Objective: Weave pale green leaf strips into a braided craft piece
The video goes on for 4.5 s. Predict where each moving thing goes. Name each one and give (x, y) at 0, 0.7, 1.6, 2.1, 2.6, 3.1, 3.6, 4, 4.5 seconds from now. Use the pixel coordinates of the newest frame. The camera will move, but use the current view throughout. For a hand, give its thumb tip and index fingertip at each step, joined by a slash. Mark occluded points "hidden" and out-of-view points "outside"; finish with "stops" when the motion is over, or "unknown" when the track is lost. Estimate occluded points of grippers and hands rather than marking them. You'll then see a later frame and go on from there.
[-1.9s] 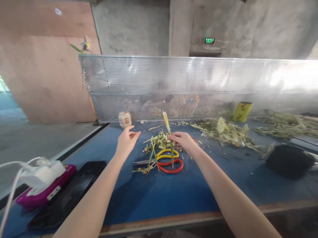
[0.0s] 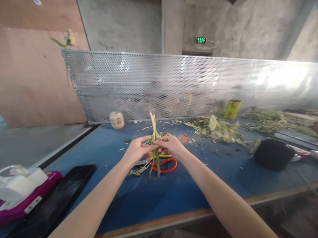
bunch of pale green leaf strips: (156, 140) (157, 137) (165, 128) (165, 127) (165, 125) (164, 131) (168, 130) stops
left hand: (159, 146)/(151, 136) (158, 144)/(156, 138) (161, 152)/(160, 142) (163, 154)/(165, 147) (156, 151)/(150, 133) (155, 151)/(144, 133) (142, 163)/(135, 141) (144, 157)/(137, 138) (153, 143)/(143, 128)
right hand: (153, 143)/(155, 144) (156, 138)/(157, 140) (162, 132)/(164, 132) (163, 132)/(164, 132) (160, 134)/(161, 134) (152, 144)/(152, 142) (156, 141)/(158, 140) (155, 143)/(156, 141) (154, 142)/(155, 141)

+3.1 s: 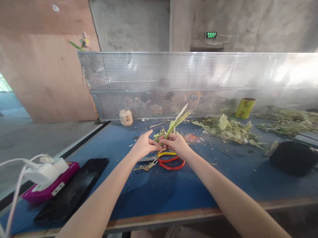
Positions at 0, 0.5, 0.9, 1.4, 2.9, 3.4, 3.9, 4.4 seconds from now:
bunch of pale green leaf strips: (172, 128) (176, 127) (175, 128) (177, 129) (185, 129) (183, 126) (176, 129) (172, 132)
left hand: (163, 148)/(152, 130) (151, 159)/(143, 138) (152, 153)/(145, 135) (161, 140)/(151, 125) (166, 141)/(138, 118) (165, 139)/(143, 119) (162, 139)/(150, 120) (161, 140)/(153, 126)
right hand: (160, 141)/(160, 139) (165, 138)/(166, 137) (163, 140)/(164, 138) (162, 139)/(163, 138) (169, 130)/(169, 130) (171, 127)/(171, 128) (167, 133)/(166, 135) (164, 140)/(162, 141)

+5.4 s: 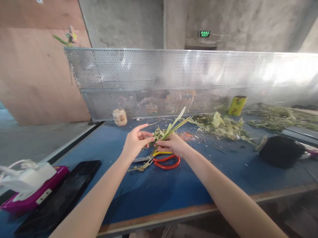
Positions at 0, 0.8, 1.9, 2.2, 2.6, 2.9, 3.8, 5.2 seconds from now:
bunch of pale green leaf strips: (169, 132) (169, 131) (167, 130) (169, 129) (168, 129) (167, 130) (167, 132) (177, 126)
left hand: (155, 138)/(148, 124) (160, 141)/(151, 120) (156, 135)/(148, 124) (159, 140)/(160, 136) (159, 141)/(159, 148) (157, 141)/(153, 150) (157, 145)/(151, 127) (162, 141)/(160, 127)
right hand: (155, 144)/(155, 143) (157, 142)/(157, 140) (156, 142)/(155, 141) (159, 136)/(160, 135) (160, 136)/(159, 137) (161, 137)/(159, 137) (161, 138)/(159, 138) (169, 124)/(169, 124)

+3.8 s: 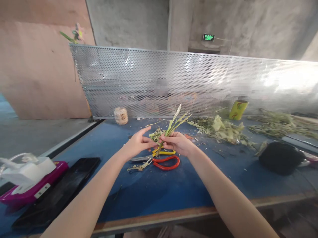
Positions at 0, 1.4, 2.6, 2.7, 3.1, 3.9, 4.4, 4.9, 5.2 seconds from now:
bunch of pale green leaf strips: (168, 132) (179, 127) (166, 133) (167, 132) (173, 129) (166, 143) (166, 145) (164, 148) (162, 148)
left hand: (157, 145)/(152, 127) (162, 141)/(161, 127) (159, 139)/(149, 113) (158, 139)/(149, 114) (154, 139)/(155, 122) (155, 146)/(158, 132) (154, 147)/(160, 135) (153, 149)/(157, 134) (151, 151)/(154, 134)
right hand: (161, 138)/(160, 138) (170, 125)/(170, 125) (163, 139)/(161, 137) (163, 138)/(162, 137) (161, 138)/(163, 139) (163, 142)/(162, 143) (159, 152)/(157, 153) (160, 151)/(159, 154) (159, 150)/(157, 152)

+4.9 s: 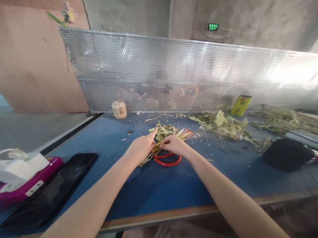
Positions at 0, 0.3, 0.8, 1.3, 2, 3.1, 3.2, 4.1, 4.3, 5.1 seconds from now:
left hand: (153, 144)/(157, 129) (151, 146)/(155, 129) (152, 144)/(157, 128) (154, 142)/(160, 132) (154, 143)/(161, 132) (156, 145)/(155, 122) (157, 145)/(157, 122) (159, 148)/(161, 121) (158, 149)/(162, 123) (157, 146)/(155, 126)
right hand: (160, 147)/(160, 150) (159, 145)/(158, 148) (159, 144)/(159, 146) (158, 146)/(157, 147) (157, 148)/(155, 147) (158, 149)/(156, 149) (158, 149)/(156, 149) (158, 144)/(158, 145) (158, 144)/(159, 144) (160, 142)/(159, 141)

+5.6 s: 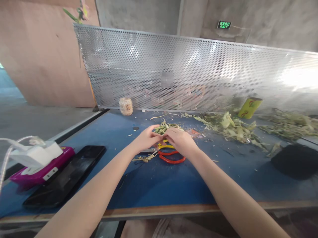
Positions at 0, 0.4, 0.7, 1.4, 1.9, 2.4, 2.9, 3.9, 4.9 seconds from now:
left hand: (164, 137)/(160, 125) (162, 138)/(159, 125) (164, 138)/(160, 125) (165, 137)/(158, 124) (160, 135)/(157, 122) (158, 133)/(154, 120) (163, 140)/(160, 127) (160, 139)/(157, 126) (161, 138)/(166, 127)

